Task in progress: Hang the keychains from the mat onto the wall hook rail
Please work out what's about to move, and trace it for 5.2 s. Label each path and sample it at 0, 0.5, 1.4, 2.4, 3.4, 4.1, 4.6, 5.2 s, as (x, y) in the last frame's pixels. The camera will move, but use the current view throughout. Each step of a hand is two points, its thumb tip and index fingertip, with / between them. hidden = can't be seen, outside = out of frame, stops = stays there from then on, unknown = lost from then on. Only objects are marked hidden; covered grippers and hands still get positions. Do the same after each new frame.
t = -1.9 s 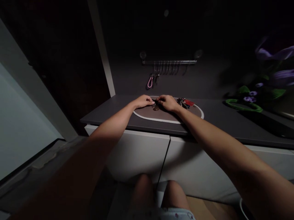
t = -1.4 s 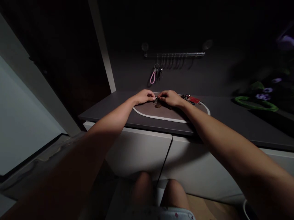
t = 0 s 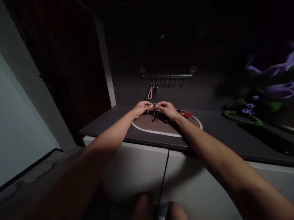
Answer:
small metal key set: (155, 108) (162, 100) (158, 87) (158, 89) stops
left hand: (155, 106)/(153, 106) (158, 94)/(158, 100) (154, 102)/(153, 106) (153, 101)/(152, 105) (152, 107)/(154, 107) (156, 111)/(157, 111) (155, 108)/(155, 109) (156, 104)/(156, 105)
right hand: (155, 106)/(156, 107) (164, 96)/(165, 98) (161, 84)/(160, 83) (161, 87)/(160, 86) (161, 102)/(161, 100) (162, 110)/(159, 109) (162, 109)/(159, 108) (160, 107)/(158, 105)

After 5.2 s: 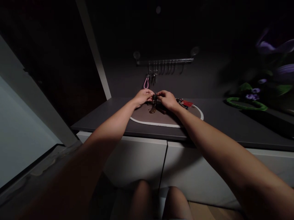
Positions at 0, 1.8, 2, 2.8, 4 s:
black-headed key set: (155, 98) (162, 88) (162, 79) (161, 76) (159, 77)
left hand: (154, 93)/(154, 95) (151, 94)/(152, 96) (150, 94)/(152, 96) (149, 93)/(151, 95) (147, 94)/(149, 95)
right hand: (159, 97)/(156, 95) (162, 81)/(162, 85) (163, 72)/(162, 76) (163, 68)/(162, 71) (161, 80)/(160, 78)

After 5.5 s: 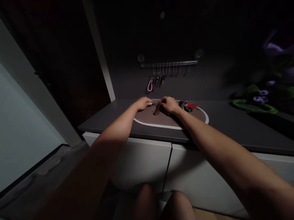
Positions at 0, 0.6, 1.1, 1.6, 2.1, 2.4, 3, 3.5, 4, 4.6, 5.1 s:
small dark key on ring: hidden (154, 100) (156, 97) (156, 98) (158, 98) (160, 99) (161, 97) (164, 90) (167, 78) stops
left hand: (152, 104)/(154, 104) (151, 94)/(154, 96) (153, 91)/(155, 93) (153, 93)/(155, 94) (157, 95)/(156, 95) (160, 97)/(159, 98) (162, 95)/(159, 96) (159, 93)/(158, 95) (157, 96)/(158, 96) (155, 97)/(157, 97) (155, 97)/(156, 97)
right hand: (162, 103)/(159, 102) (160, 102)/(158, 100) (156, 100)/(158, 99) (159, 97)/(158, 97) (160, 96)/(159, 97) (159, 96)/(159, 97) (161, 94)/(163, 95) (165, 85)/(167, 88) (169, 72)/(170, 73) (169, 73)/(168, 73) (169, 75)/(169, 75)

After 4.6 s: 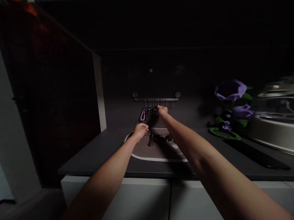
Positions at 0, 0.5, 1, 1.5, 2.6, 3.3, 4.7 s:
keychain with tan fob: (151, 142) (151, 142) (151, 142) (151, 142) (151, 142) (151, 137) (154, 133)
right hand: (157, 106)/(157, 107) (157, 108)/(157, 108) (157, 108)/(159, 109) (156, 122)/(155, 121) (154, 131)/(152, 131) (154, 129)/(152, 128) (157, 120)/(155, 121)

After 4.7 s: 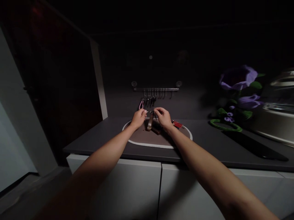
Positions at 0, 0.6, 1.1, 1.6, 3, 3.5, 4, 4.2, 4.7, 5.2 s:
keychain with tan fob: (150, 121) (154, 117) (159, 110) (158, 104) stops
left hand: (146, 111)/(146, 115) (149, 114)/(149, 118) (148, 115)/(148, 118) (150, 115)/(150, 118) (149, 115)/(149, 118) (149, 117)/(151, 118) (151, 119)/(153, 119) (153, 119)/(155, 119) (160, 120)/(161, 120) (158, 125)/(158, 126)
right hand: (155, 109)/(153, 110) (159, 107)/(158, 109) (163, 100)/(162, 103) (161, 93)/(159, 95) (162, 98)/(160, 100) (162, 102)/(161, 102) unknown

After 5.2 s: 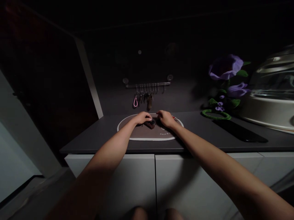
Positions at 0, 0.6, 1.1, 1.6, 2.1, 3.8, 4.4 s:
keychain with dark brown strap: (151, 123) (150, 122) (151, 119) (151, 117) (151, 117) hidden (155, 100)
left hand: (152, 120)/(153, 120) (151, 115)/(151, 115) (151, 110)/(150, 110) (150, 106)/(150, 106) (152, 107)/(151, 106) (146, 103)/(146, 104) (145, 103)/(145, 104)
right hand: (160, 115)/(156, 114) (159, 115)/(155, 114) (157, 114)/(154, 113) (156, 110)/(154, 110) (155, 109)/(154, 109) unknown

